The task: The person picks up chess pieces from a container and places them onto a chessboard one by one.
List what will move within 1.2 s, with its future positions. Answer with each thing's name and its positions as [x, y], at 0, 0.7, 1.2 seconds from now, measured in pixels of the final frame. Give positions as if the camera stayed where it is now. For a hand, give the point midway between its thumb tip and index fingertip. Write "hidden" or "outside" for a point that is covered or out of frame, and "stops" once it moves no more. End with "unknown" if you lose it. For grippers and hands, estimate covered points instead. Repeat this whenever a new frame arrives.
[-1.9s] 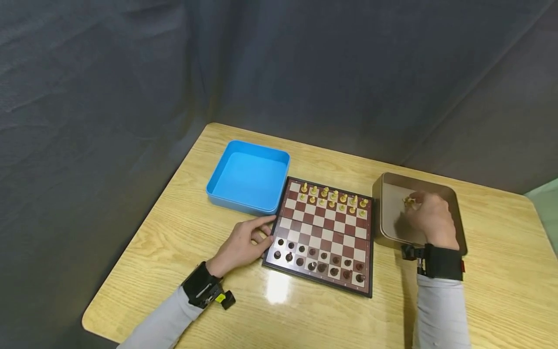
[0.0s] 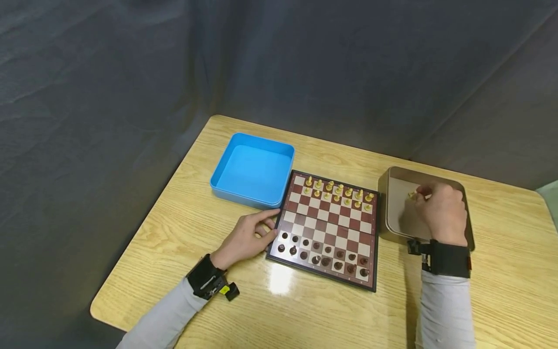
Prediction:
gold chess rook: [412, 195] [402, 181] hidden
right hand: [425, 195] [416, 179] unknown

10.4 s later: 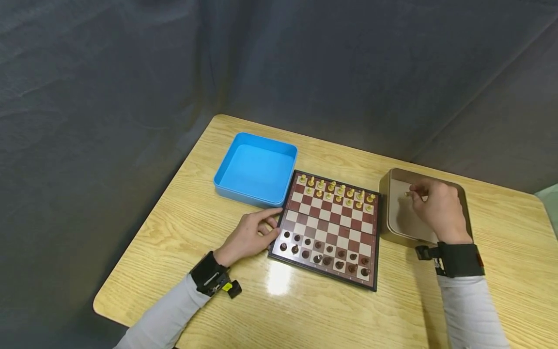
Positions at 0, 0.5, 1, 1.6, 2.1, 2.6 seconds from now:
gold chess pawn: [408, 194] [392, 186] [368, 182] [344, 179] [326, 180] hidden
right hand: [418, 193] [401, 183] [379, 181] [353, 179] [335, 178] unknown

